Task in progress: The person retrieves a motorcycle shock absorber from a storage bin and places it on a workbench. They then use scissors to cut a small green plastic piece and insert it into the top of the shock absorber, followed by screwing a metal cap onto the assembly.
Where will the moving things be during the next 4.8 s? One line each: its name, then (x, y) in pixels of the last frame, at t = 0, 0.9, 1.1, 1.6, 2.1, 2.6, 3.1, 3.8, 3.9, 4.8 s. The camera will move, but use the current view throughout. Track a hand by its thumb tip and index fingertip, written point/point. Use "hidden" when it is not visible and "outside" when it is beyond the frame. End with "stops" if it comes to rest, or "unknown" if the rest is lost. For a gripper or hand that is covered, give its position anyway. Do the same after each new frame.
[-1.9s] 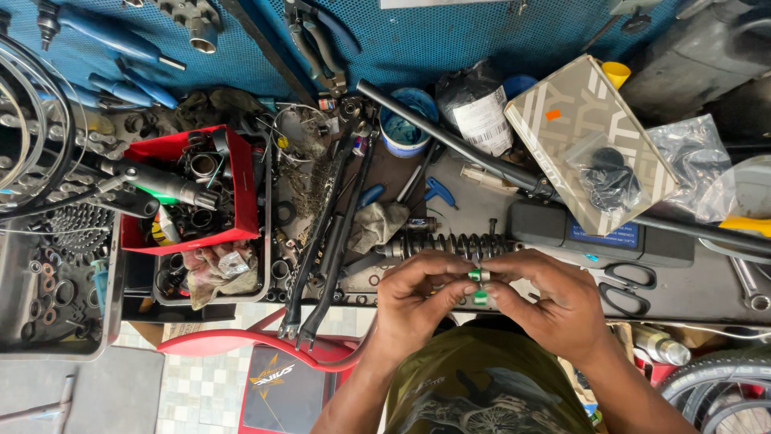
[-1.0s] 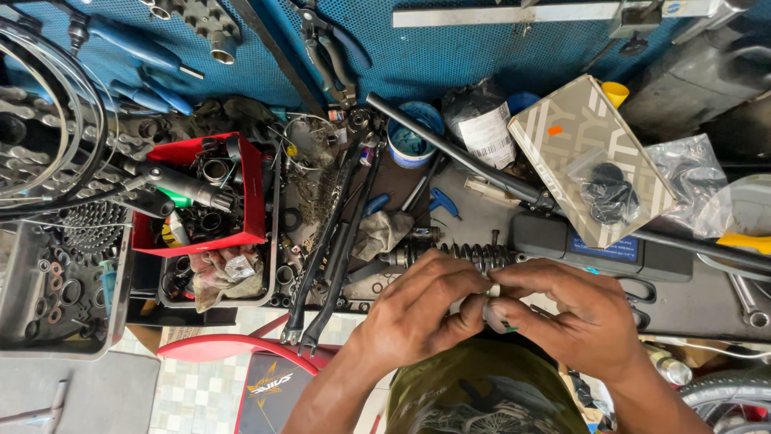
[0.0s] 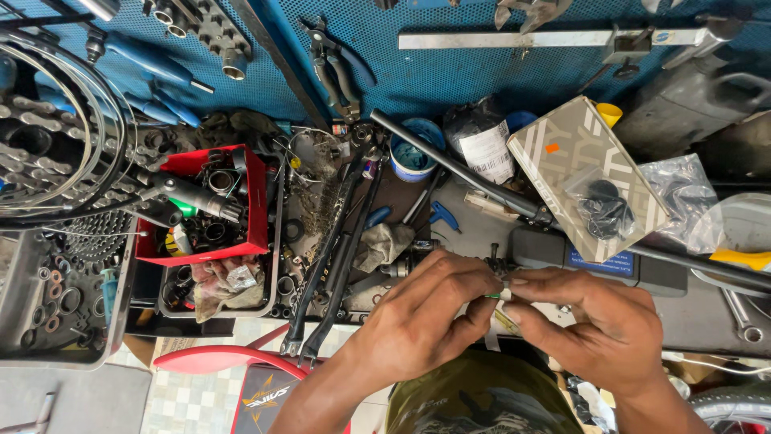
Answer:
small green plastic strip: (495, 303) (510, 288) (516, 283) (514, 284) (514, 286) (501, 282) (514, 288) (516, 282) (515, 283) (496, 276)
small metal bushing cap: (506, 294) (522, 283) hidden hidden hidden (514, 280) (518, 277) (523, 274) (523, 275) (504, 270)
left hand: (493, 307)/(488, 281) (499, 291)/(486, 266) (500, 289)/(480, 256) (496, 288)/(486, 278) (511, 311)/(496, 288) (500, 298)/(490, 270) (503, 302)/(502, 275) (510, 299)/(504, 276) (509, 299)/(502, 276) (494, 299)/(488, 279)
right hand: (514, 312)/(531, 289) (516, 303)/(528, 272) (528, 298)/(537, 269) (520, 297)/(538, 279) (515, 296)/(540, 283) (518, 288)/(535, 269) (526, 297)/(541, 282) (531, 288)/(545, 283) (530, 290)/(544, 287) (508, 283)/(520, 275)

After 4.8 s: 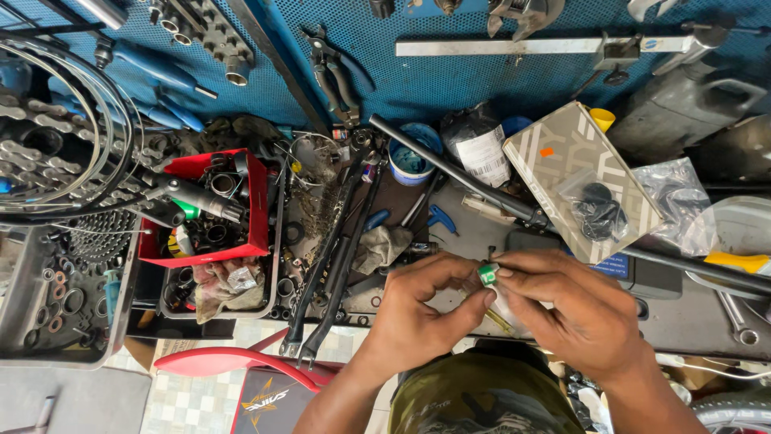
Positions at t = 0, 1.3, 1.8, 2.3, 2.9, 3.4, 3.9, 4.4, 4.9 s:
small green plastic strip: (488, 276) (480, 278) (483, 287) (491, 297) (497, 284) (495, 287) (497, 283) (484, 276) (461, 279)
small metal bushing cap: (495, 270) (491, 273) (491, 273) (501, 279) hidden hidden hidden (496, 277) (507, 281)
left hand: (486, 299)/(480, 279) (475, 287)/(476, 260) (476, 286)/(471, 266) (487, 298)/(482, 276) (486, 300)/(465, 272) (484, 302)/(449, 267) (498, 314)/(454, 269) (482, 290)/(454, 240) (458, 285)/(447, 236)
right hand: (499, 283)/(511, 275) (499, 287)/(506, 264) (502, 289)/(504, 265) (507, 299)/(508, 266) (511, 299)/(516, 274) (510, 298)/(518, 284) (504, 288)/(518, 283) (493, 284)/(510, 260) (502, 297)/(521, 260)

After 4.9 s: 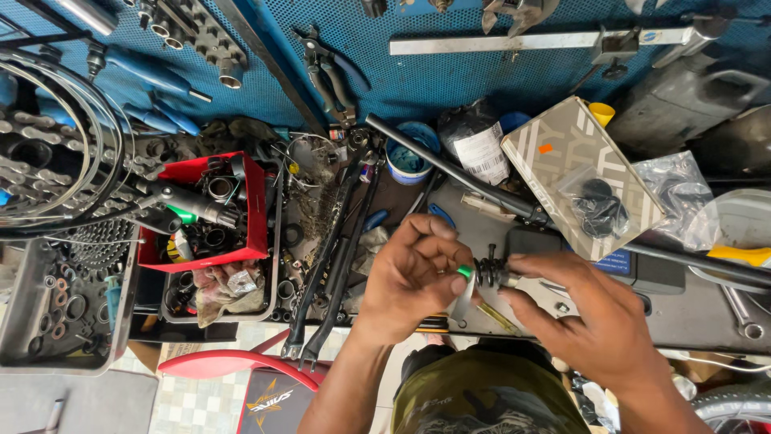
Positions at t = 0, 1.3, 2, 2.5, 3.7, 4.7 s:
small green plastic strip: (464, 278) (469, 266) (470, 258) (475, 261) (478, 258) (425, 273)
black-handled scissors: hidden (612, 307) (608, 282) (583, 278) (580, 275) (613, 317)
small metal bushing cap: (511, 280) (564, 310) stops
left hand: (461, 284)/(449, 235) (462, 265)/(463, 232) (464, 262)/(454, 215) (470, 266)/(458, 215) (471, 266)/(471, 246) (421, 283)/(416, 269)
right hand: (505, 296)/(524, 259) (643, 351)/(637, 305) (632, 317)/(611, 251) (631, 320)/(586, 253) (623, 315)/(580, 255) (630, 349)/(632, 316)

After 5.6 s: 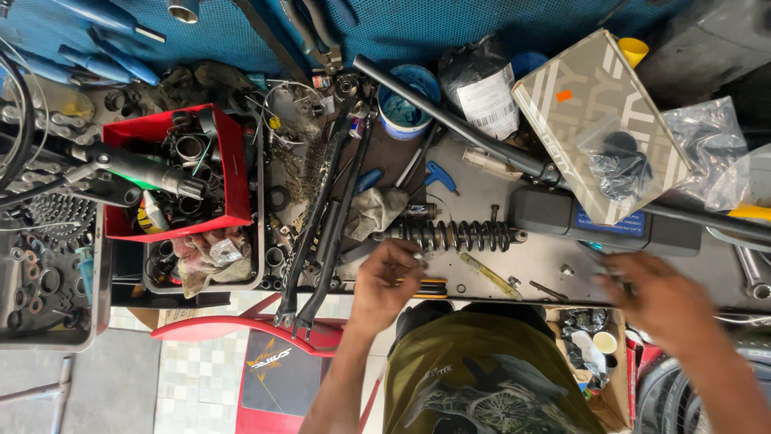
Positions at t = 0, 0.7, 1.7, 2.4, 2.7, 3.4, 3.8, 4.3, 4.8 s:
coil-spring shock absorber: (455, 235) (455, 235) (430, 236) (435, 225) (416, 202) (490, 310) (484, 320) (485, 327) (490, 340)
small green plastic strip: (418, 257) (452, 282) hidden hidden hidden (580, 195) (554, 205) (546, 205) (527, 218)
black-handled scissors: (606, 265) (651, 279) stops
left hand: (420, 274)/(411, 264) (448, 294)/(438, 288) (408, 234)/(421, 233) (417, 219)/(413, 207) (412, 193)/(405, 154) (490, 261)/(486, 205) (482, 265)/(469, 175) (492, 229)/(486, 197) (514, 241)/(499, 204)
right hand: (603, 285)/(615, 268) (459, 294)/(457, 275) (466, 222)/(469, 209) (475, 221)/(475, 206) (546, 195)/(551, 172) (595, 214)/(586, 178) (575, 219)/(552, 189) (561, 216)/(545, 190) (543, 233)/(537, 198)

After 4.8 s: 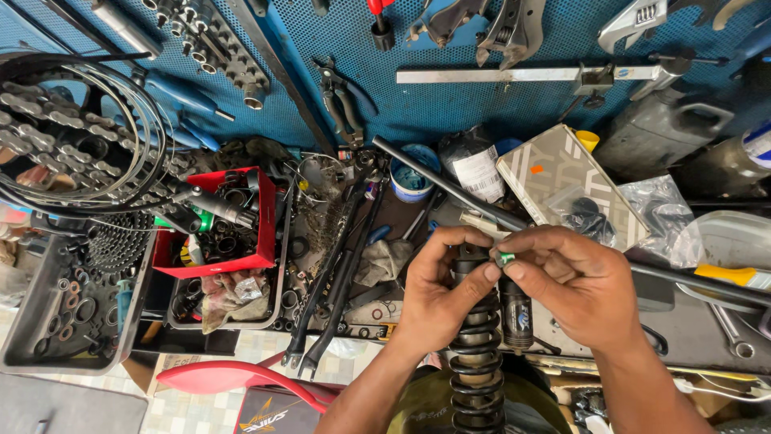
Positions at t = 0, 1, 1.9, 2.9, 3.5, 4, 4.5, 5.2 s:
coil-spring shock absorber: (477, 340) (475, 348) (471, 353) (483, 351) (485, 359) (492, 362) (496, 364) (495, 349)
small green plastic strip: (506, 257) (495, 261) (492, 269) (507, 286) (492, 287) (499, 284) (504, 286) (497, 269)
left hand: (496, 273)/(484, 244) (494, 279)/(485, 253) (486, 278)/(479, 258) (474, 308)/(476, 270) (487, 323)/(476, 277) (502, 331)/(480, 281) (507, 335)/(484, 285) (489, 304)/(490, 268)
right hand: (519, 271)/(513, 244) (514, 275)/(512, 259) (506, 283)/(509, 264) (513, 291)/(527, 275) (499, 292)/(509, 273) (507, 298)/(517, 273) (517, 303)/(522, 276) (512, 276)/(507, 246)

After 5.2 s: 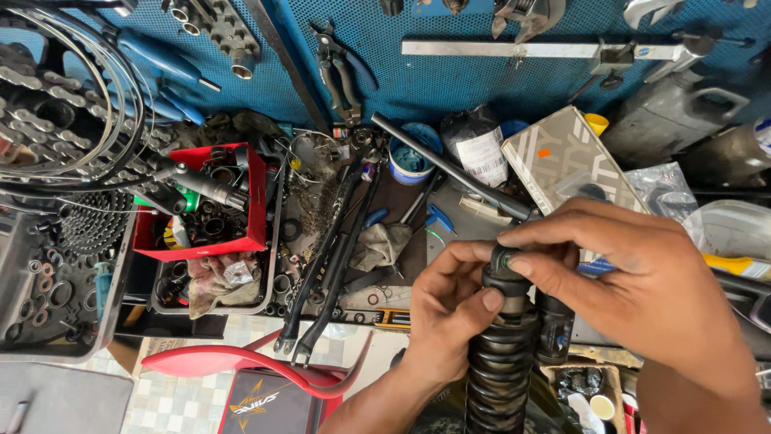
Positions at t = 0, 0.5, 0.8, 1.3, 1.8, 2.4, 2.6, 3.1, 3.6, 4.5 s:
coil-spring shock absorber: (502, 342) (501, 340) (496, 336) (498, 338) (496, 335) (447, 332) (425, 347) (393, 350) (443, 340) (453, 338)
small metal bushing cap: hidden hidden hidden hidden hidden (564, 307) (564, 307) (541, 316) (529, 260) (454, 251)
left hand: (497, 296)/(498, 257) (488, 286)/(495, 253) (483, 273)/(488, 247) (488, 274)/(492, 252) (483, 271)/(487, 251) (408, 249)/(424, 246) (373, 255)/(401, 253) (344, 260)/(380, 259) (410, 256)/(423, 249) (435, 264)/(442, 257)
right hand: (524, 267)/(519, 235) (509, 260)/(505, 239) (516, 233)/(503, 221) (505, 254)/(497, 239) (537, 226)/(509, 216) (595, 280)/(588, 257) (556, 312)/(552, 296) (539, 333)/(549, 326) (545, 280)/(532, 256) (478, 282)/(482, 248)

